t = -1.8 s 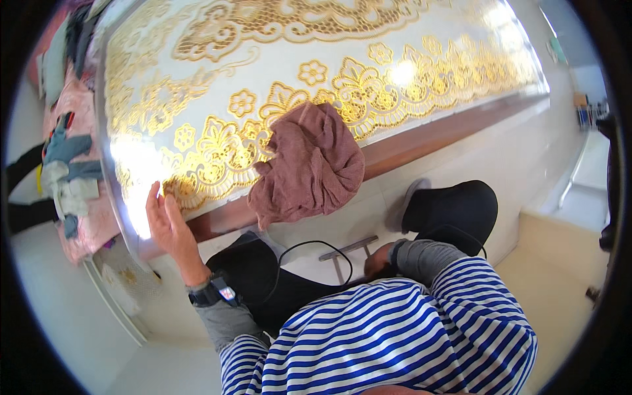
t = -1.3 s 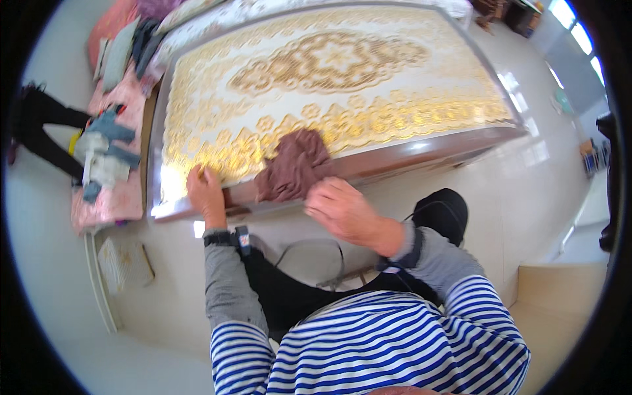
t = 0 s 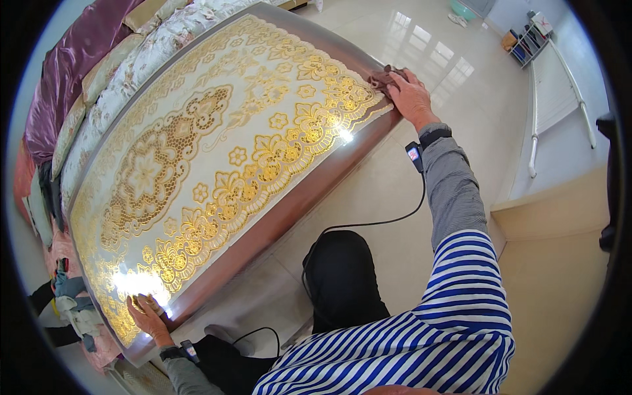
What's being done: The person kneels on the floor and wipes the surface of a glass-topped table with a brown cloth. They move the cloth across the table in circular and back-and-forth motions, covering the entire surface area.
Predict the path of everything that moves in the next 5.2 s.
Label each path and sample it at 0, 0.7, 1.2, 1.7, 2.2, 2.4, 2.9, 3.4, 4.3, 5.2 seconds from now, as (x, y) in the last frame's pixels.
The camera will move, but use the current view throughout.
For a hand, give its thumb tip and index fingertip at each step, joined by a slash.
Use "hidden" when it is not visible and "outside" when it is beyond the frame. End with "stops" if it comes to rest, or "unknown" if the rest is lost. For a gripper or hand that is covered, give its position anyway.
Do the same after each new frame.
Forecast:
brown cloth: (389, 81) (347, 124) (240, 209) (308, 110) (317, 115) (317, 115) (317, 115) (233, 132) (197, 144) (226, 102)
left hand: (137, 299)/(128, 296) (144, 292)/(137, 288) (146, 290)/(140, 287) (143, 292)/(136, 289) (142, 289)/(135, 287) (142, 288)/(130, 282) (156, 290)/(140, 278) (162, 292)/(145, 280) (146, 301)/(141, 294) (154, 304)/(147, 295)
right hand: (387, 88)/(388, 73) (332, 141)/(336, 124) (244, 237)/(228, 218) (297, 129)/(295, 109) (393, 119)/(387, 128) (392, 116)/(387, 127) (398, 113)/(401, 120) (243, 150)/(254, 113) (218, 144)/(214, 135) (247, 109)/(247, 87)

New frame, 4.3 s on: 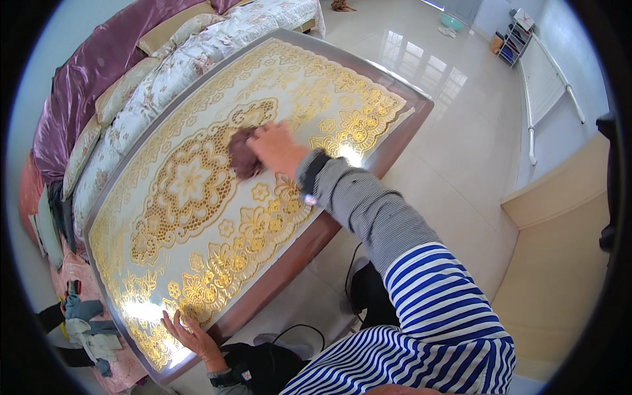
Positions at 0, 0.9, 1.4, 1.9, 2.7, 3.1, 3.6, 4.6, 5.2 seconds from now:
brown cloth: (247, 152) (272, 115) (154, 294) (209, 209) (185, 320) (214, 233) (278, 131) (136, 263) (323, 86)
left hand: (183, 318)/(176, 312) (195, 320)/(187, 311) (194, 333)/(174, 325) (189, 335)/(172, 325) (172, 331)/(158, 324) (159, 336)/(151, 323) (227, 323)/(208, 311) (252, 331)/(242, 326) (249, 329)/(237, 322)
right hand: (263, 155)/(258, 147) (287, 123)/(285, 103) (174, 294)/(157, 287) (243, 200)/(225, 196) (208, 318)/(188, 315) (241, 224)/(222, 214) (290, 137)/(292, 115) (144, 254)/(144, 251) (335, 89)/(339, 79)

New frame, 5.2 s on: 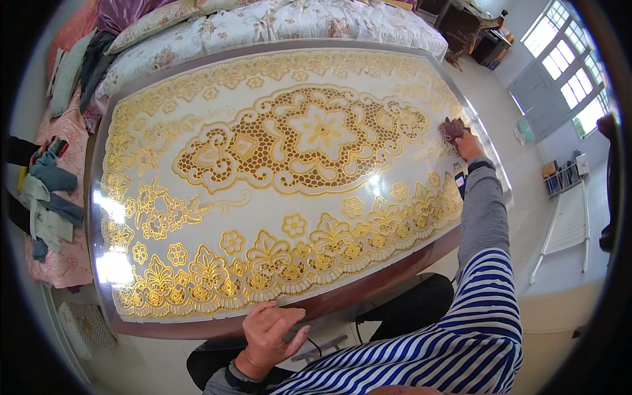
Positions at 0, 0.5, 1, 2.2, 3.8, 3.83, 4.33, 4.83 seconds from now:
brown cloth: (454, 131) (313, 92) (130, 234) (279, 189) (441, 145) (438, 144) (249, 134) (108, 241)
left hand: (305, 325)/(301, 314) (315, 328)/(310, 318) (313, 329)/(308, 320) (326, 342)/(316, 341) (226, 297)/(223, 298) (227, 297)/(224, 298) (229, 324)/(223, 326) (175, 337)/(179, 335)
right hand: (455, 139)/(460, 133) (316, 99)/(321, 89) (148, 244)/(135, 231) (275, 213)/(300, 192) (435, 144)/(441, 144) (431, 142)/(436, 143) (245, 140)/(250, 131) (114, 250)/(112, 233)

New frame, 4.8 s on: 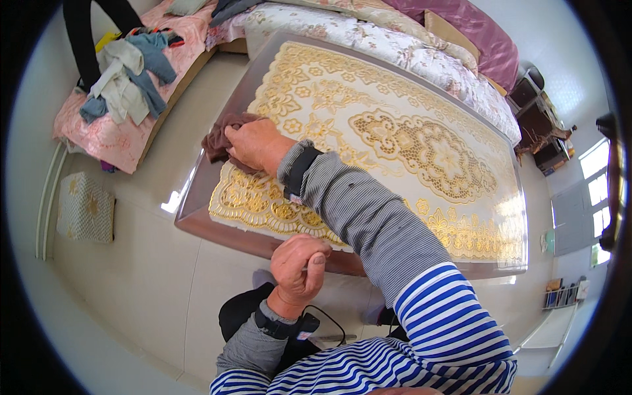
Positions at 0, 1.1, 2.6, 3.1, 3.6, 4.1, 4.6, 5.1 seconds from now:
brown cloth: (228, 140) (498, 195) (449, 177) (440, 221) (559, 335) hidden hidden hidden
left hand: (324, 248)/(326, 248) (353, 236)/(351, 236) (349, 234)/(349, 235) (362, 216)/(362, 219) (377, 214)/(374, 210) (373, 208)/(367, 201) stops
right hand: (232, 152)/(236, 137) (496, 193)/(497, 197) (448, 183)/(455, 179) (434, 234)/(438, 232) (562, 336)/(557, 330) unknown

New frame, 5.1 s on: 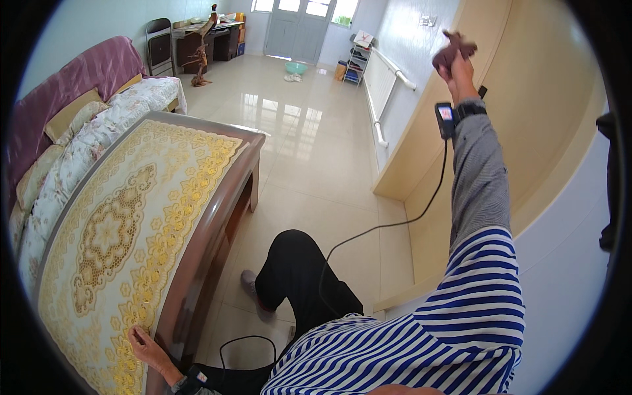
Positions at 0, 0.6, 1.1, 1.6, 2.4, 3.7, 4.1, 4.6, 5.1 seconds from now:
brown cloth: (453, 53) (407, 55) (403, 73) (446, 46) (379, 52) (129, 361) (129, 359) hidden (144, 384)
left hand: (135, 327)/(134, 325) (135, 330)/(133, 328) (135, 330)/(134, 328) (134, 329)/(134, 328) (138, 330)/(138, 330) (138, 353)/(115, 354) (140, 346)/(124, 343) unknown
right hand: (455, 48)/(450, 48) (410, 51)/(405, 53) (408, 65)/(403, 71) (448, 44)/(444, 44) (384, 47)/(378, 49) (134, 345)/(120, 335) (174, 246)/(166, 235) (176, 252)/(169, 244) (172, 261)/(164, 255)

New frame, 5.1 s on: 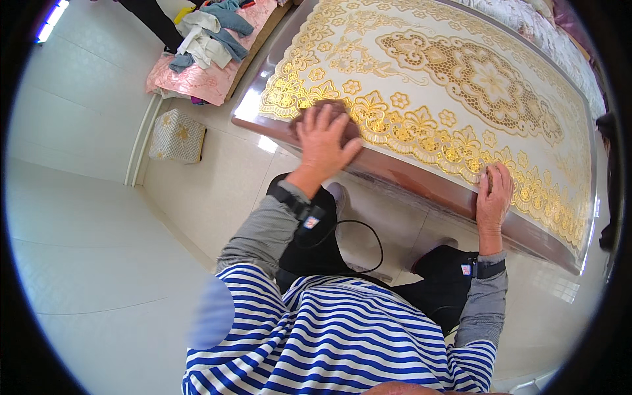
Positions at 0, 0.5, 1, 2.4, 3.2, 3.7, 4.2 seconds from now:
brown cloth: (327, 125) (412, 146) (255, 107) (296, 112) (298, 63) (459, 106) (287, 80)
left hand: (359, 144)/(346, 117) (420, 185)/(430, 154) (270, 109)/(255, 95) (308, 119)/(299, 99) (317, 70)/(310, 54) (463, 135)/(467, 115) (302, 89)/(293, 73)
right hand: (485, 177)/(491, 167) (500, 176)/(499, 167) (503, 181)/(502, 173) (497, 178)/(498, 172) (499, 191)/(499, 183) (501, 188)/(500, 180) (503, 186)/(502, 180)

